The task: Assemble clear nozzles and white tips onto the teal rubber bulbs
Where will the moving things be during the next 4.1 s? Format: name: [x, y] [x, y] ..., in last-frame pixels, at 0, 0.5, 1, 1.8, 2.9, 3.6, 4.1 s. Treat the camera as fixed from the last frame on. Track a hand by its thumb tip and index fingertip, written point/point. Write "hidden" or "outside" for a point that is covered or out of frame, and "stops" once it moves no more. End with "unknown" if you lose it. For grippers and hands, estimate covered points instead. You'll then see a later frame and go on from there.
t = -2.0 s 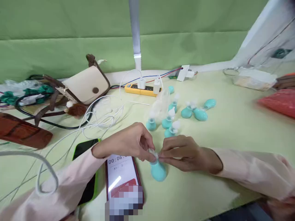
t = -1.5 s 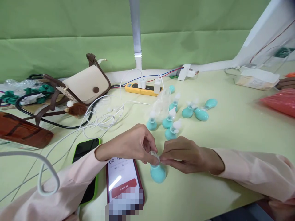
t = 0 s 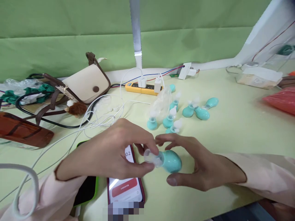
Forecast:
teal rubber bulb: [171, 161] [183, 165] [182, 177] [161, 173] [165, 173] stops
teal rubber bulb: [153, 124] [153, 124] [153, 124] [153, 124] [182, 146] [204, 159] [196, 158]
clear plastic nozzle: [153, 158] [160, 159] [158, 164] [143, 135] hidden hidden hidden
clear plastic nozzle: [153, 118] [153, 118] [153, 118] [153, 118] hidden [183, 159] [174, 142]
white pointed tip: [153, 112] [153, 112] [153, 112] [153, 112] [172, 152] [149, 143] hidden
left hand: [153, 163]/[156, 158] [176, 166]/[152, 170] [180, 171]/[150, 173] [144, 135]/[138, 139] [173, 159]/[169, 157] [166, 139]/[146, 160] [154, 140]/[154, 142]
right hand: [168, 178]/[160, 142] [172, 182]/[180, 183] [168, 189]/[180, 188] [161, 187]/[154, 175] [174, 166]/[175, 140] [188, 168]/[177, 154] [182, 150]/[174, 151]

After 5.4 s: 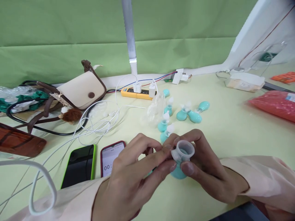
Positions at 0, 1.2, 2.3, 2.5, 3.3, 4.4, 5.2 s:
teal rubber bulb: [179, 169] [176, 166] [178, 157] [180, 159] [197, 189] [167, 191] [161, 194]
clear plastic nozzle: [184, 151] [180, 149] [188, 164] [189, 170] [172, 155] [168, 156] [168, 156]
small translucent valve plug: [174, 154] [172, 153] [175, 163] [176, 166] [178, 161] stops
left hand: [168, 164]/[175, 159] [165, 161]/[174, 167] [172, 164]/[187, 171] [173, 168]/[187, 176] [176, 171]/[183, 136] [177, 161]/[202, 156] [173, 158]/[181, 172]
right hand: [187, 165]/[181, 157] [180, 162]/[179, 155] [179, 177]/[180, 157] [177, 178]/[173, 163] [184, 153]/[173, 173] [189, 171]/[186, 169] [187, 165]/[182, 162]

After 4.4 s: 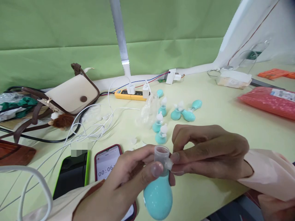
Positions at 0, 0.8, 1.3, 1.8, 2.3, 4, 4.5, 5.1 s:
teal rubber bulb: [158, 195] [154, 198] [154, 195] [160, 196] [161, 196] [170, 204] [169, 186] [168, 185]
clear plastic nozzle: [162, 157] [163, 157] [161, 154] [161, 156] [160, 156] [163, 167] [164, 168] [161, 162]
small translucent valve plug: [169, 165] [168, 164] [167, 159] [168, 162] [168, 162] [173, 176] [175, 174] [172, 168]
left hand: [166, 163]/[189, 157] [164, 160]/[173, 173] [160, 155]/[170, 166] [162, 160]/[178, 167] [158, 162]/[173, 164] [171, 178]/[180, 163] [167, 177]/[176, 163] [163, 171]/[169, 159]
right hand: [178, 173]/[175, 171] [177, 167]/[172, 164] [176, 158]/[170, 161] [177, 166]/[177, 168] [180, 168]/[173, 171] [183, 177]/[183, 183] [180, 187]/[179, 179] [178, 171]/[173, 171]

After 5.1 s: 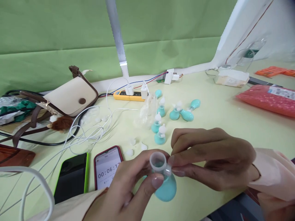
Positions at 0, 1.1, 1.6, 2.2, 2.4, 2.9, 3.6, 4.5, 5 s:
teal rubber bulb: [165, 187] [166, 196] [167, 195] [164, 190] [163, 199] [161, 207] [135, 150] [163, 145] [173, 178]
clear plastic nozzle: [159, 163] [161, 162] [158, 158] [159, 158] [161, 163] [162, 166] [126, 129] [146, 160] [154, 186]
small translucent valve plug: [169, 169] [170, 169] [167, 164] [168, 165] [174, 172] [178, 175] hidden hidden hidden
left hand: [161, 172]/[167, 160] [160, 172]/[163, 155] [160, 169]/[159, 150] [159, 170]/[160, 152] [159, 176]/[163, 154] [161, 175]/[172, 161] [131, 138]/[132, 127] [147, 164]/[155, 158] [178, 203]/[147, 186]
right hand: [175, 172]/[170, 172] [175, 170]/[172, 171] [177, 166]/[171, 173] [175, 166]/[174, 173] [182, 174]/[182, 178] [185, 181]/[189, 180] [170, 164]/[168, 174] [157, 168]/[163, 145] [163, 188]/[162, 174]

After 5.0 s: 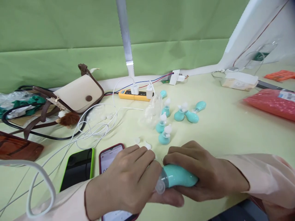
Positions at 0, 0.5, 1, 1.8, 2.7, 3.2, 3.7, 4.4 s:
teal rubber bulb: [180, 176] [182, 193] [203, 204] hidden [182, 159] stops
teal bulb with clear nozzle: [165, 138] [165, 138] [165, 138] [165, 138] [163, 139] [152, 166] [155, 172] [145, 165]
clear plastic nozzle: [160, 183] [151, 179] [152, 186] hidden [133, 131] stops
white pointed tip: [168, 129] [168, 129] [168, 129] [168, 129] [169, 130] [186, 164] [186, 166] hidden
left hand: [185, 200]/[153, 182] [171, 195]/[143, 191] [148, 164]/[134, 195] [131, 139]/[132, 131] [128, 134]/[138, 127] [170, 181]/[161, 146] [162, 172]/[162, 174] [155, 164]/[161, 156]
right hand: [170, 185]/[169, 172] [170, 211]/[187, 201] outside/[183, 200] unknown

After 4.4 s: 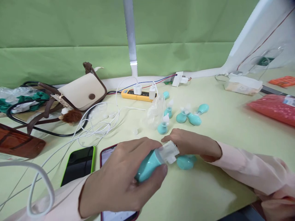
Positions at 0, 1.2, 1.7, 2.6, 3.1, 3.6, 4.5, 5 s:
teal bulb with clear nozzle: [150, 166] [156, 190] [155, 193] [155, 187] [157, 186] [155, 189] stops
small translucent valve plug: [172, 159] [179, 166] [178, 171] [173, 158] stops
left hand: [159, 165]/[165, 157] [176, 178]/[166, 177] [178, 177]/[167, 179] [172, 164]/[160, 162] [172, 163]/[160, 171] [175, 166]/[158, 168] [173, 165]/[159, 163] [171, 164]/[157, 163]
right hand: [169, 146]/[172, 151] [185, 174]/[184, 175] [186, 172]/[184, 173] [183, 161]/[180, 165] [209, 179]/[177, 170] [182, 164]/[184, 171] [201, 170]/[176, 169] [184, 163]/[178, 167]

